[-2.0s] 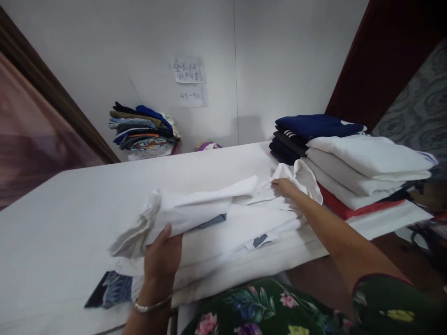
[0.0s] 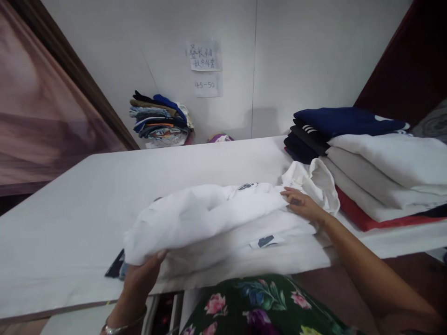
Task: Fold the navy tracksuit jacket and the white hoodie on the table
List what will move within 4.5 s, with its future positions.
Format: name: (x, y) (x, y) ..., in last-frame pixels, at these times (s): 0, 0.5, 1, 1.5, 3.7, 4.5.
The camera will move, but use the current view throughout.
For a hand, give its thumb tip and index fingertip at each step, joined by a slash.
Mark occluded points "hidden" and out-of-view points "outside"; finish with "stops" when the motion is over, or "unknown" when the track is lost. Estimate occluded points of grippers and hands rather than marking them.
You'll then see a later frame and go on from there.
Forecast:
white hoodie with blue print: (223, 221) (226, 226) (230, 225) (238, 224) (217, 199) (215, 199)
right hand: (286, 205)/(285, 204) (283, 202)/(281, 196) (285, 194)/(285, 195) (285, 199)/(285, 197) (299, 177)/(301, 172) (274, 178)/(277, 179)

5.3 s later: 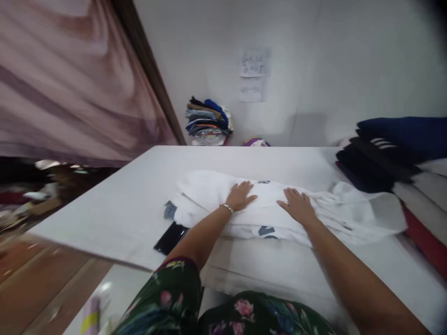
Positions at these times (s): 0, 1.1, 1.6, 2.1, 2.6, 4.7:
white hoodie with blue print: (262, 207) (261, 207) (259, 206) (258, 206) (256, 206) (244, 200)
left hand: (256, 197)/(254, 187) (222, 215)/(224, 203) (214, 211)/(221, 201) (217, 212)/(221, 204) (219, 187)/(212, 181) (219, 186)/(213, 180)
right hand: (280, 202)/(284, 192) (276, 208)/(272, 202) (290, 202)/(283, 198) (287, 203)/(281, 196) (274, 210)/(272, 199) unknown

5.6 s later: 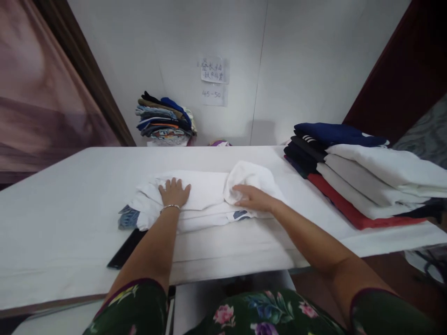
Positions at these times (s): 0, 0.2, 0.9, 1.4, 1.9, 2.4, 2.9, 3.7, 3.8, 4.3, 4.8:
white hoodie with blue print: (210, 197) (210, 199) (216, 198) (221, 193) (217, 195) (218, 196) (220, 198) (218, 195) (218, 196) (212, 198) (211, 198)
left hand: (188, 186)/(181, 180) (188, 186)/(180, 180) (232, 180)/(226, 182) (225, 146)/(222, 153) (206, 168)/(204, 174) (234, 179)/(236, 177) (225, 187)/(224, 171) (227, 147)/(223, 150) (225, 149)/(220, 152) (204, 177)/(202, 184) (206, 177)/(206, 175)
right hand: (239, 202)/(234, 191) (242, 203)/(236, 197) (279, 188)/(277, 185) (274, 195)/(272, 188) (281, 191)/(278, 193) (281, 191)/(279, 193) (282, 189)/(280, 184) (264, 203)/(261, 194) (266, 200)/(262, 197) (265, 200)/(261, 200) (232, 198)/(227, 182)

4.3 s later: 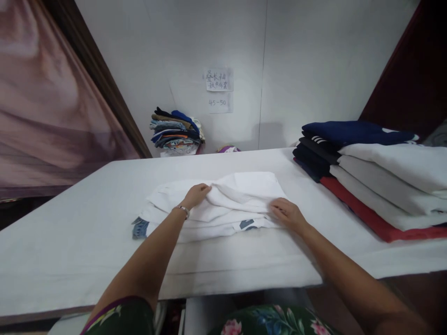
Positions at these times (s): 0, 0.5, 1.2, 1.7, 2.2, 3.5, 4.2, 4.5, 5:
left hand: (210, 186)/(208, 192) (211, 185)/(212, 183) (229, 198)/(229, 192) (225, 198)/(221, 201) (241, 199)/(239, 189) (235, 200)/(241, 196) (226, 208)/(240, 203) (228, 206)/(235, 199) (231, 198)/(229, 189)
right hand: (272, 208)/(267, 208) (237, 207)/(232, 190) (248, 192)/(244, 186) (258, 197)/(258, 187) (264, 189)/(263, 185) (283, 218)/(276, 214) (260, 229)/(254, 212) (259, 222)/(253, 208) (261, 208)/(256, 200)

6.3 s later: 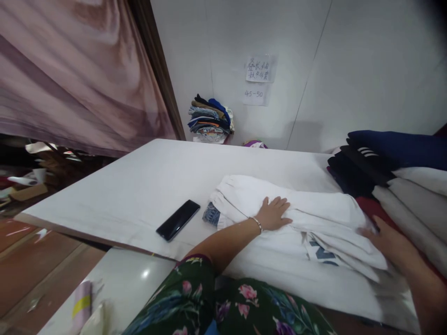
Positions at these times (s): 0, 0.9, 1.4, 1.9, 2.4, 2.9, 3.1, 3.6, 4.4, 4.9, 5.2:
white hoodie with blue print: (290, 221) (272, 211) (273, 210) (273, 209) (272, 208) (274, 204) (274, 205) (273, 203) (271, 206) (265, 207) (265, 207)
left hand: (292, 221)/(291, 204) (287, 215)/(289, 202) (312, 218)/(311, 221) (292, 221)/(298, 224) (289, 224)/(296, 227) (292, 216)/(297, 217) (292, 215)/(296, 215) (292, 213)/(293, 213) (301, 221)/(298, 219) (292, 205)/(291, 195) (291, 208)/(291, 198)

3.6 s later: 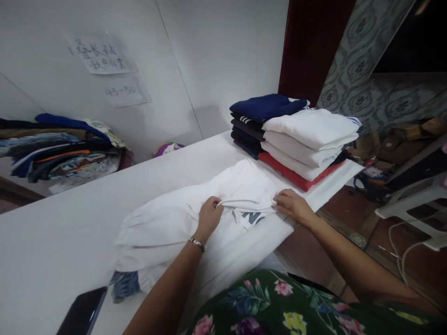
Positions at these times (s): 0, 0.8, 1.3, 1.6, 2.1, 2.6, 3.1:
white hoodie with blue print: (199, 212) (199, 216) (197, 219) (197, 219) (205, 218) stops
left hand: (221, 207)/(222, 205) (228, 210)/(226, 209) (219, 198)/(214, 189) (219, 201)/(216, 192) (217, 206)/(215, 196) (217, 207)/(215, 198) (215, 208)/(212, 200)
right hand: (275, 206)/(271, 200) (275, 202)/(270, 198) (262, 205)/(259, 189) (265, 202)/(261, 187) (245, 186)/(241, 173) (239, 182)/(237, 172) (235, 185)/(235, 176)

